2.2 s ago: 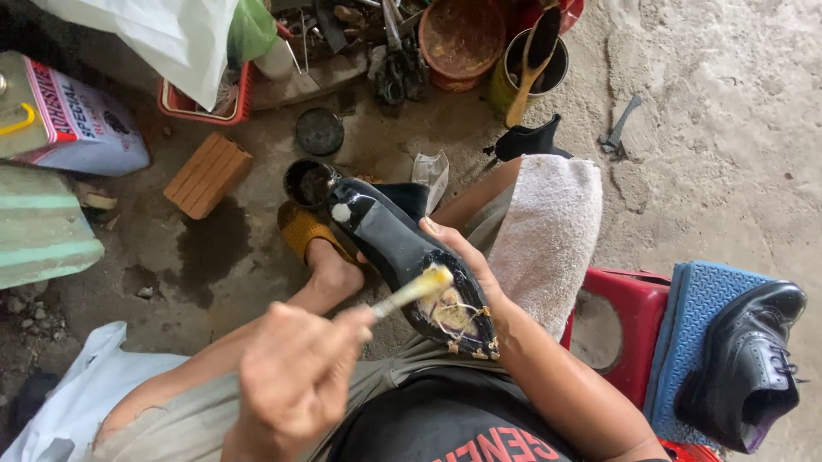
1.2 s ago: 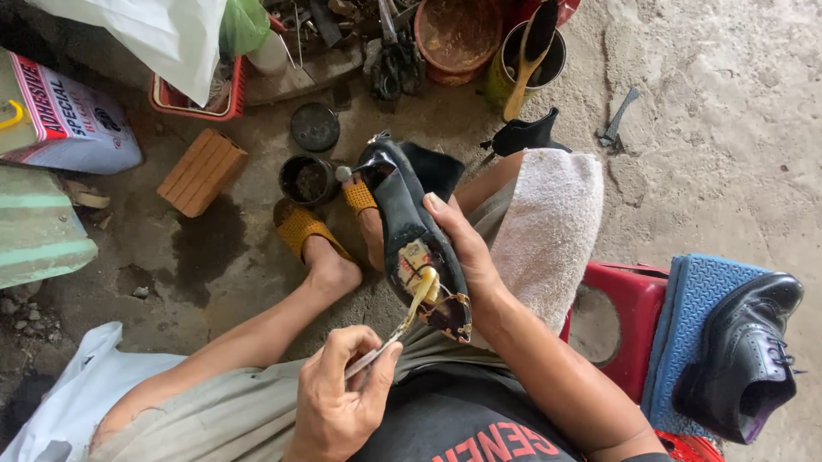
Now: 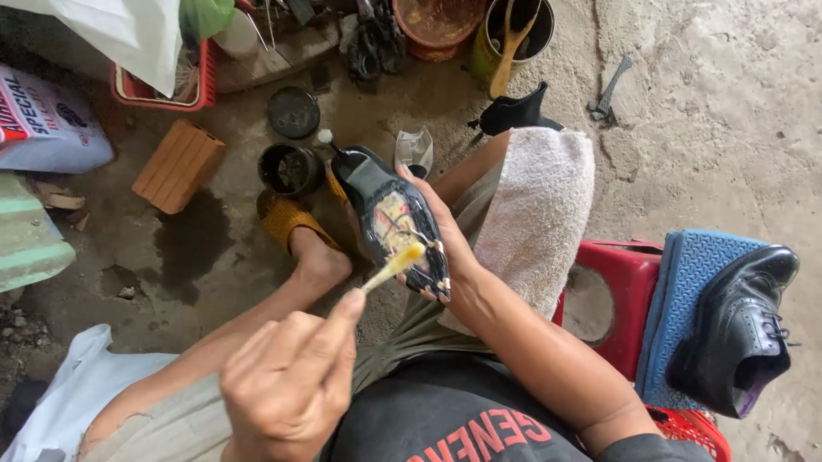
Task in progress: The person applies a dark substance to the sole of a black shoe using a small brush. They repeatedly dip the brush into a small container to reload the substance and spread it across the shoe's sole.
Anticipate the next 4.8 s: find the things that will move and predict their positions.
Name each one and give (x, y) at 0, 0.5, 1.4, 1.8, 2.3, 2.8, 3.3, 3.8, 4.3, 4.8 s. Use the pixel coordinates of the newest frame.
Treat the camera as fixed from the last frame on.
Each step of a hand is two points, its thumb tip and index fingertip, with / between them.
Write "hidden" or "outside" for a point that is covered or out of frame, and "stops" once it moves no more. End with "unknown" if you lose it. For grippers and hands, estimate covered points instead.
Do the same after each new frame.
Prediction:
yellowish toothbrush for glue: (388, 271) (410, 290) (362, 261) (402, 295) (388, 295) (363, 265) (402, 315) (396, 299) (340, 245) (259, 183)
black high-heeled ankle boot: (389, 216) (399, 199) (406, 205) (401, 214) (399, 228) (403, 223) (407, 211) (397, 229) (389, 229) (418, 174)
left hand: (348, 316)/(357, 293) (373, 345)/(392, 308) (344, 322)/(348, 292) (355, 338)/(369, 308) (339, 339)/(354, 308) (331, 322)/(349, 286) (371, 354)/(381, 323) (343, 329)/(356, 303) (305, 293)/(316, 270) (252, 200)/(254, 196)
right hand: (399, 170)/(358, 191) (420, 154)/(393, 172) (425, 186)/(420, 162) (423, 189)/(407, 182) (409, 187)/(370, 209) (414, 179)/(362, 200) (426, 192)/(402, 181) (411, 200)/(397, 195) (393, 188)/(355, 223) (439, 126)/(385, 154)

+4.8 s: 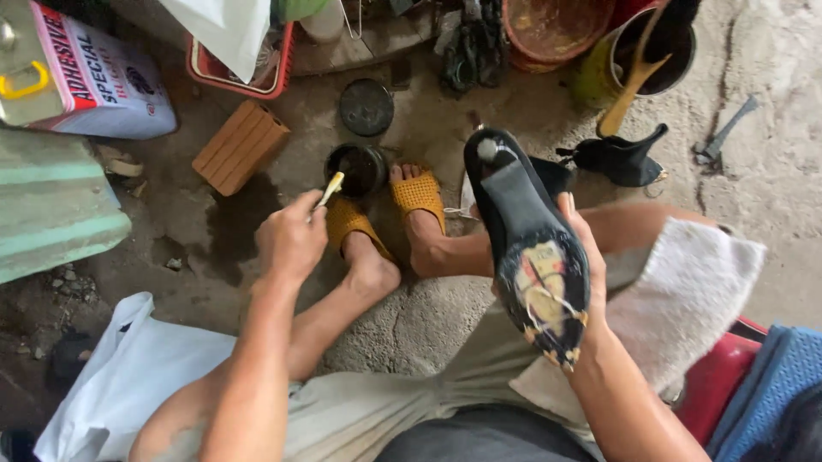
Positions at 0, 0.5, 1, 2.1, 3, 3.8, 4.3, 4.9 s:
yellowish toothbrush for glue: (329, 191) (343, 168) (364, 180) (489, 426) (490, 438) (493, 422) (489, 413) (516, 392)
black high-heeled ankle boot: (528, 241) (514, 232) (499, 241) (515, 292) (504, 339) (494, 349) (491, 344) (506, 336)
left hand: (320, 209)/(321, 204) (340, 189)/(342, 189) (359, 184)/(364, 185) outside outside outside outside/(460, 457) (465, 442)/(494, 427)
right hand: (568, 196)/(489, 207) (557, 211)/(517, 206) (541, 211)/(516, 218) (583, 263)/(522, 206) (556, 314)/(457, 303) (531, 332)/(477, 278) (531, 336)/(477, 266) (544, 308)/(492, 265)

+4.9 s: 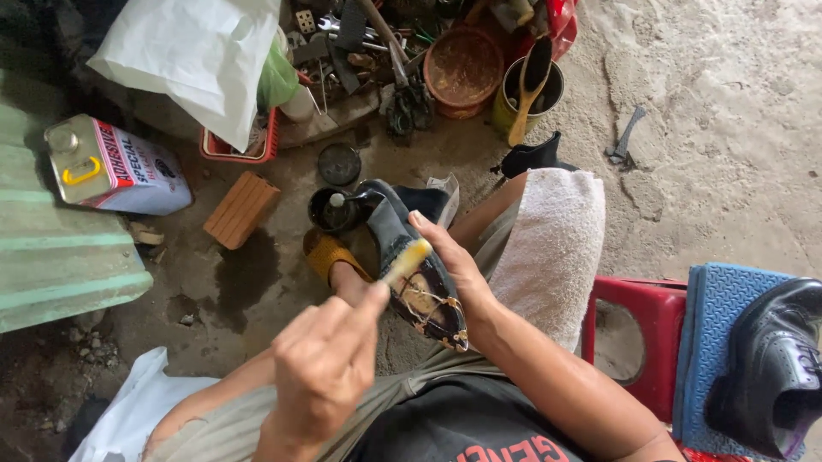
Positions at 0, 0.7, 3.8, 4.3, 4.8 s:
yellowish toothbrush for glue: (399, 268) (446, 317) hidden hidden (226, 297)
black high-heeled ankle boot: (411, 259) (417, 229) hidden hidden hidden
left hand: (374, 313)/(384, 289) (410, 357)/(428, 329) unknown
right hand: (417, 219)/(400, 218) (431, 186)/(404, 204) outside (538, 67)/(533, 75) (557, 195)/(581, 164)

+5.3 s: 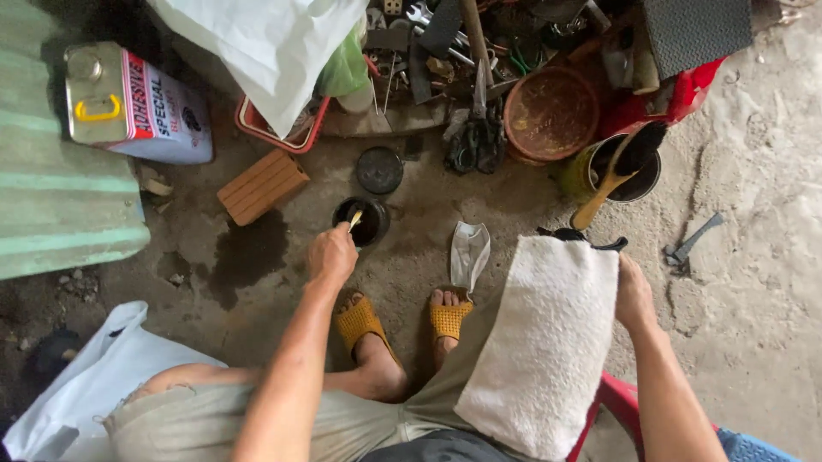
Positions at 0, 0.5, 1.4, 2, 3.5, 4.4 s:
yellowish toothbrush for glue: (353, 222) (356, 218) (352, 221) (349, 224) (331, 434) outside
black high-heeled ankle boot: (581, 239) (707, 292) (668, 342) (501, 294) (443, 311) (456, 338)
left hand: (348, 237)/(350, 230) (348, 233)/(352, 230) (347, 218)/(347, 232) (335, 233)/(348, 238) outside outside
right hand: (595, 284)/(604, 253) (710, 326)/(735, 295) (634, 369)/(668, 300) (536, 302)/(497, 275) (489, 280)/(402, 266) (494, 310)/(429, 301)

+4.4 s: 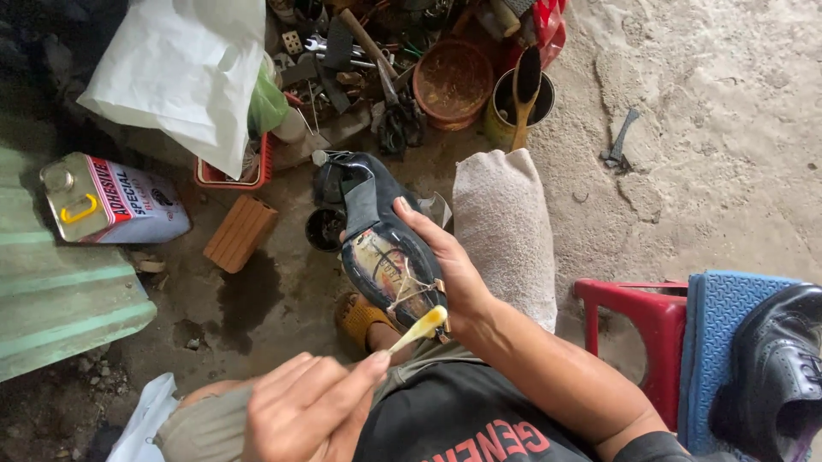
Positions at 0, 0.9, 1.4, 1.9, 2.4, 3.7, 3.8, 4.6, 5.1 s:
yellowish toothbrush for glue: (411, 336) (398, 317) (355, 296) (421, 329) (374, 308) (416, 322) (386, 288) (438, 316) (417, 316)
black high-heeled ankle boot: (388, 244) (397, 263) (405, 265) (404, 258) (410, 263) (418, 257) (416, 254) (427, 221) (430, 231)
left hand: (380, 374)/(385, 357) (369, 361)/(373, 333) (333, 347)/(326, 325) (391, 377)/(398, 348) (354, 364)/(349, 333) (376, 366)/(388, 339) (357, 342)/(362, 310) (407, 362)/(419, 332) (389, 364)/(391, 336)
right hand: (398, 203)/(355, 222) (395, 232)/(376, 250) (404, 231)/(384, 257) (408, 229)/(391, 243) (423, 247)/(384, 267) (427, 231)/(383, 261) (424, 221)/(385, 257) (437, 186)/(391, 209) (440, 195)/(394, 218)

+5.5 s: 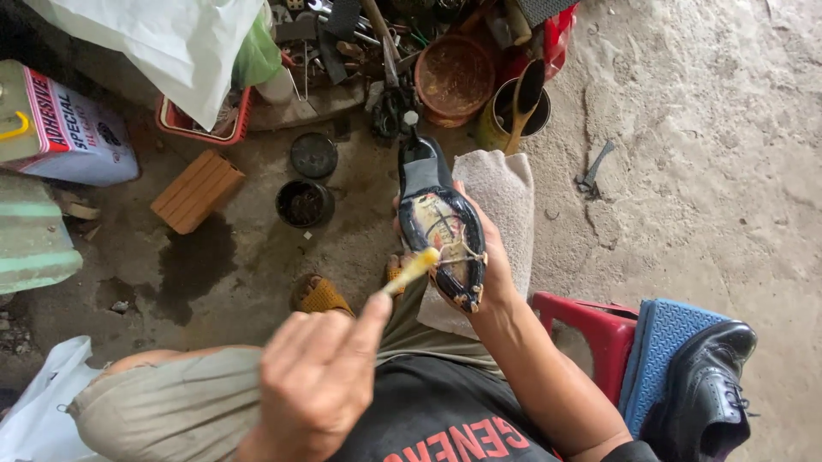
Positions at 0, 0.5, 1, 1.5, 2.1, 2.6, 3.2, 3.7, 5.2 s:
yellowish toothbrush for glue: (405, 276) (423, 294) (402, 266) (437, 310) (425, 294) (427, 285) (414, 286) (433, 316) (498, 325)
black high-heeled ankle boot: (438, 221) (446, 225) (442, 229) (454, 223) (442, 241) (437, 248) (442, 245) (450, 245) (490, 207)
left hand: (375, 331)/(383, 299) (393, 339)/(400, 315) (372, 324)/(379, 287) (405, 358)/(418, 328) (388, 333)/(398, 311) (391, 327)/(401, 302) (370, 326)/(388, 299) (394, 353)/(405, 332) (458, 375)/(475, 340)
right hand: (458, 186)/(409, 199) (468, 195)/(408, 202) (464, 202)/(405, 220) (480, 197)/(418, 201) (459, 258)/(448, 221) (458, 223)/(407, 248) (464, 218)/(407, 244) (471, 225)/(424, 235) (513, 199)/(461, 179)

